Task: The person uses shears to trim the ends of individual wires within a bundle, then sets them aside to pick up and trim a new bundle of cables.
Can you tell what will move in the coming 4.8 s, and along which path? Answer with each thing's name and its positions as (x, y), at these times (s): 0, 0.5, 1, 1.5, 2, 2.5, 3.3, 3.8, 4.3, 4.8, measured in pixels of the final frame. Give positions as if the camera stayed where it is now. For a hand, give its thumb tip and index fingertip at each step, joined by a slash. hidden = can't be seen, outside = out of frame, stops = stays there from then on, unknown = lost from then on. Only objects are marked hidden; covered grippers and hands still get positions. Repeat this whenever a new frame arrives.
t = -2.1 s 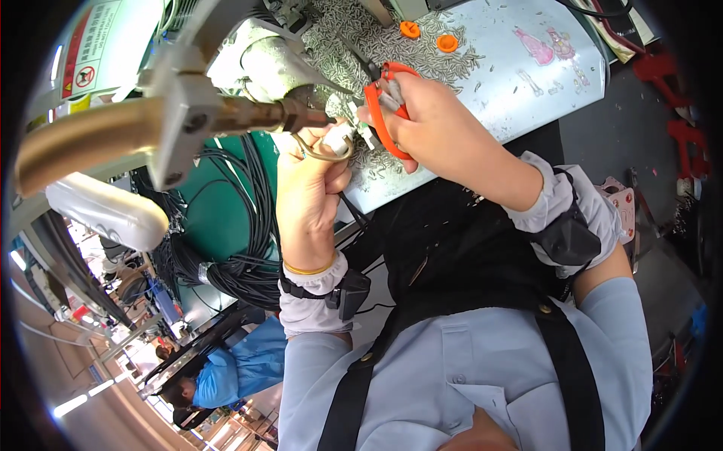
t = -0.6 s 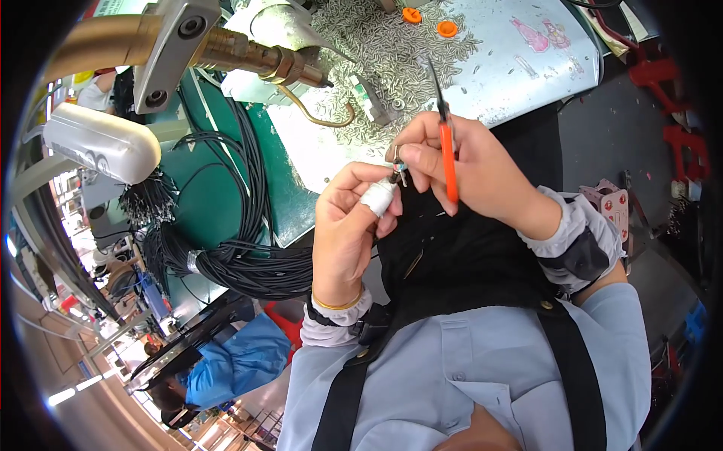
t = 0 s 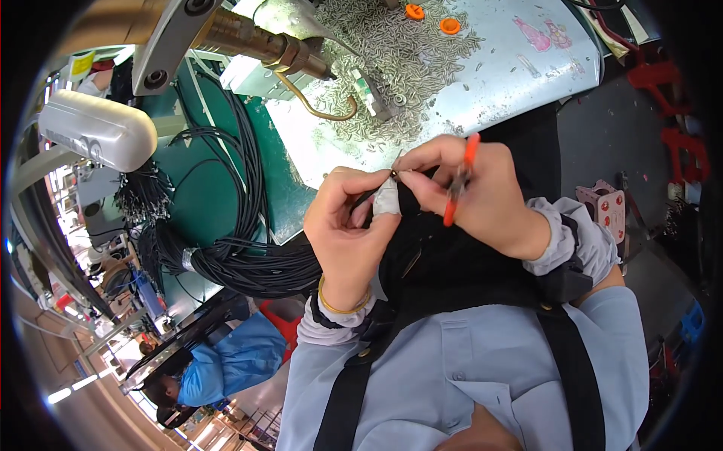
orange-handled shears: (461, 180) (458, 182) (449, 163) (436, 186) (438, 160) (382, 67) (423, 102) (436, 191) (440, 201) (447, 200)
single black cable with metal plug: (364, 198) (363, 200) (366, 199) (358, 196) (359, 193) (341, 180) (355, 164) (349, 194) (343, 206) (345, 202)
left hand: (385, 200)/(377, 175) (389, 198)/(382, 174) (388, 194)/(382, 172) (379, 189)/(366, 164) (356, 145)/(353, 124) (331, 101)/(333, 103) (348, 157)/(350, 132) (371, 198)/(373, 179) (364, 197)/(371, 187) (372, 195)/(377, 187)
right hand: (414, 178)/(406, 163) (422, 185)/(410, 168) (410, 163)/(403, 162) (411, 204)/(436, 190) (406, 181)/(435, 188) (366, 87)/(384, 97) (383, 116)/(398, 136) (406, 212)/(437, 194) (425, 221)/(465, 189) (434, 217)/(463, 194)

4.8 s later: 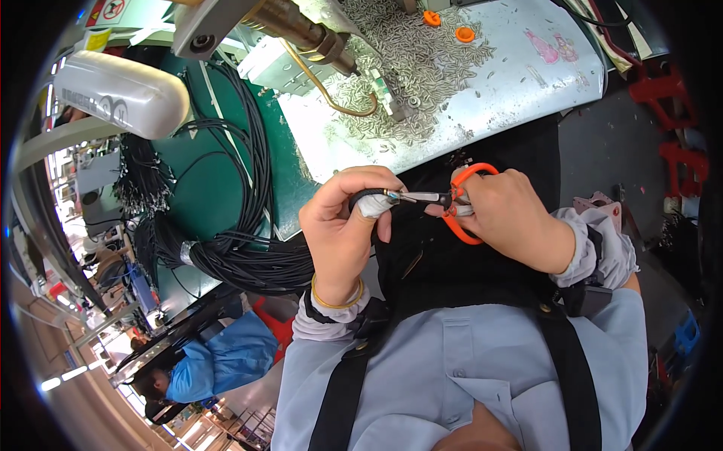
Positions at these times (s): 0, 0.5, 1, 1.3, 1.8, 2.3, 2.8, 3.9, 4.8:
orange-handled shears: (452, 201) (532, 175) (536, 162) (527, 172) (523, 181) (390, 244) (295, 256) (300, 256) (321, 264)
single black cable with metal plug: (356, 197) (289, 184) hidden hidden hidden hidden hidden hidden hidden
bundle of black cables with metal plugs: (258, 163) (258, 163) (258, 163) (203, 112) (178, 141) (201, 349) (178, 364) (203, 380) (193, 424)
left hand: (382, 192)/(388, 184) (321, 176)/(308, 155) (282, 137)/(227, 133) (251, 104)/(210, 104) (198, 124)/(183, 128) (155, 261)/(148, 240) (131, 311)/(117, 292) (183, 286)/(170, 257) (143, 365)/(123, 332)
right hand: (439, 217)/(468, 195) (491, 173)/(513, 159) (503, 164)/(512, 158) (497, 173)/(506, 166) (491, 193)/(506, 183) (356, 250)/(328, 225) (274, 272)/(264, 251) (271, 268)/(278, 255) (284, 272)/(281, 251)

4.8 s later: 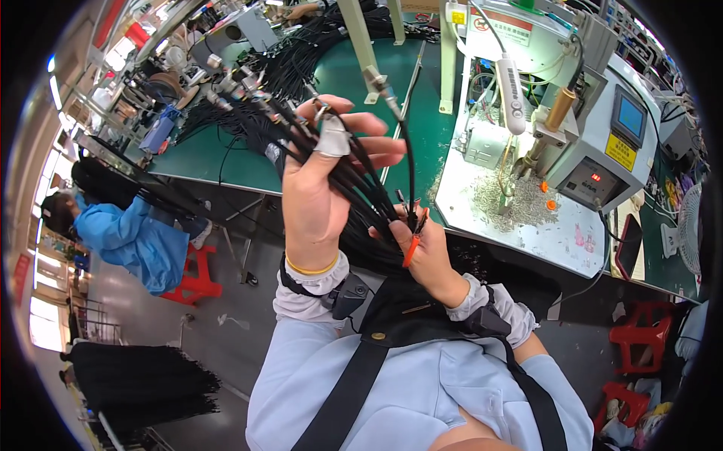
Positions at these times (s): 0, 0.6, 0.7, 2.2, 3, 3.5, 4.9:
orange-handled shears: (415, 239) (422, 242) (424, 242) (571, 290) (525, 254) (504, 279) (489, 269)
bundle of black cables with metal plugs: (361, 192) (350, 205) (353, 205) (479, 252) (474, 238) (461, 231) (464, 224)
left hand: (338, 128)/(345, 103) (302, 145)/(315, 125) (283, 144)/(298, 123) (489, 256)/(499, 249) (487, 251)/(495, 242) (484, 244)/(489, 235) (488, 240)/(487, 230)
right hand: (393, 222)/(393, 212) (409, 239)/(405, 226) (413, 241)/(409, 226) (535, 269)/(556, 215) (512, 247)/(508, 238) (502, 255)/(509, 244) (475, 270)/(493, 272)

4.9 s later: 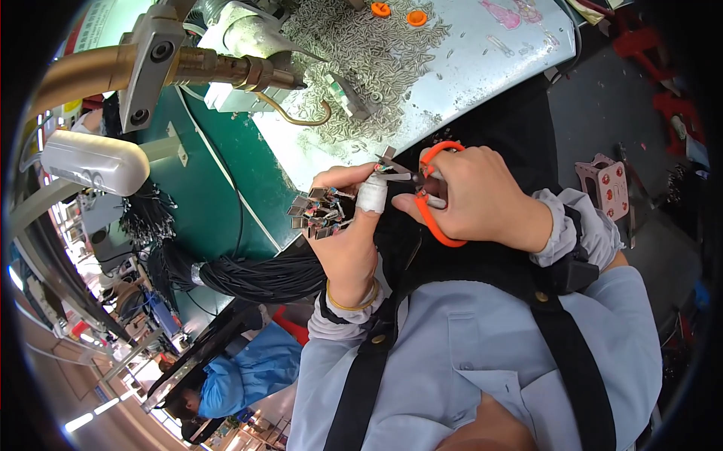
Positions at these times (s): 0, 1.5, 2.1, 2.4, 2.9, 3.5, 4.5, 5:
orange-handled shears: (427, 186) (477, 165) (380, 69) (362, 67) (362, 73) (430, 111) (360, 67) (363, 71)
bundle of black cables with metal plugs: (328, 212) (305, 216) (339, 179) (334, 180) (336, 181) (308, 188) (337, 180) (339, 183)
left hand: (379, 182)/(365, 170) (345, 192)/(342, 177) (320, 110)/(323, 104) (311, 108)/(316, 107) (317, 109)/(318, 114) (352, 181)/(343, 160) (313, 107)/(315, 104) (314, 109)/(317, 110)
right hand: (409, 210)/(436, 182) (440, 154)/(442, 172) (363, 87)/(380, 94) (343, 90)/(362, 90) (345, 96)/(359, 93) (374, 147)/(381, 161) (342, 90)/(364, 91) (343, 91)/(357, 89)

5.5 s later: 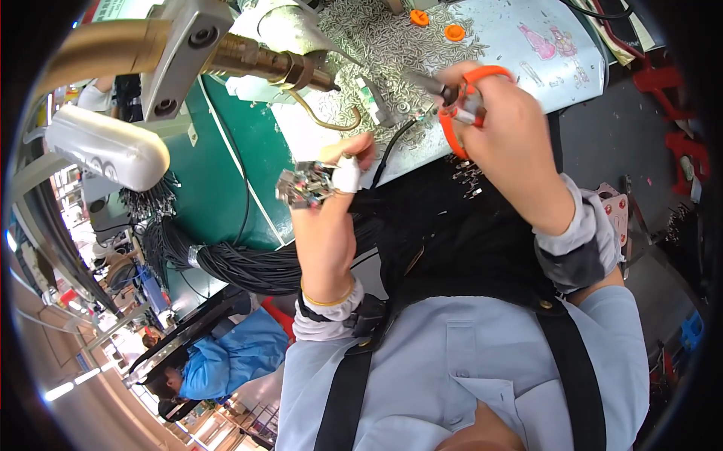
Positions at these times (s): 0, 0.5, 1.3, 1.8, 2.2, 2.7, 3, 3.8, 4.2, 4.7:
orange-handled shears: (458, 99) (447, 225) (469, 190) (446, 219) (462, 190) (422, 199) (441, 164) (384, 80) (407, 94) (428, 152)
bundle of black cables with metal plugs: (316, 186) (346, 195) (350, 217) (364, 232) (332, 218) (328, 219) (308, 153) (356, 186) (361, 194) (363, 198)
left hand: (364, 163)/(361, 134) (383, 196)/(385, 165) (403, 199)/(388, 177) (403, 211)/(386, 188) (388, 200)/(373, 182) (378, 193)/(361, 178) (350, 142)/(338, 130) (336, 109)/(340, 110) (347, 135)/(349, 126) (398, 189)/(402, 177)
right hand: (432, 118)/(436, 113) (426, 172)/(408, 155) (422, 177)/(420, 169) (425, 185)/(426, 180) (416, 187)/(428, 183) (407, 220)/(440, 210) (405, 179)/(424, 190) (377, 92)/(392, 97) (383, 108)/(397, 111) (405, 162)/(401, 146)

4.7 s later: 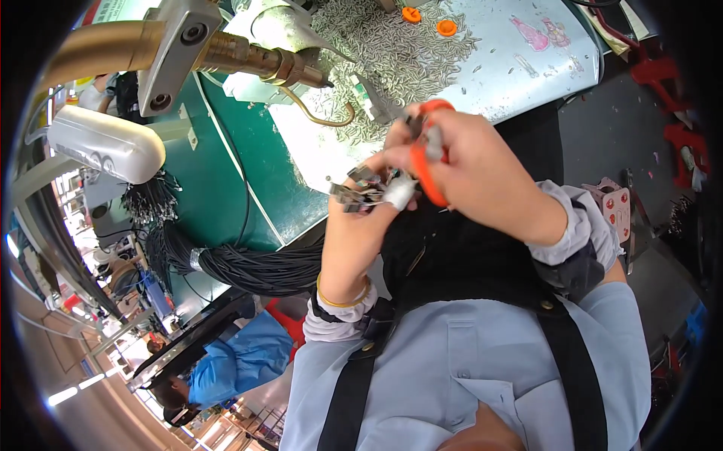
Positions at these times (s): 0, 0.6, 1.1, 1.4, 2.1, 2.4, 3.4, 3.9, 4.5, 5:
orange-handled shears: (425, 147) (443, 236) (446, 214) (442, 221) (421, 194) (436, 132) (395, 78) (436, 119) (457, 203) (460, 221)
bundle of black cables with metal plugs: (361, 194) (334, 201) (337, 190) (344, 196) (325, 208) (364, 190) (359, 187) (335, 187) (327, 192) (336, 188)
left hand: (396, 184)/(400, 173) (376, 189)/(368, 167) (375, 193)/(385, 172) (385, 200)/(380, 178) (369, 185)/(361, 169) (341, 120)/(344, 115) (342, 116)/(346, 109) (380, 183)/(385, 151) (371, 184)/(370, 160) (383, 190)/(384, 169)
right hand: (402, 157)/(398, 141) (419, 181)/(408, 171) (417, 172)/(408, 164) (422, 186)/(409, 171) (409, 213)/(438, 197) (403, 145)/(429, 148) (370, 95)/(385, 96) (399, 160)/(398, 139) (414, 166)/(403, 153) (411, 166)/(414, 153)

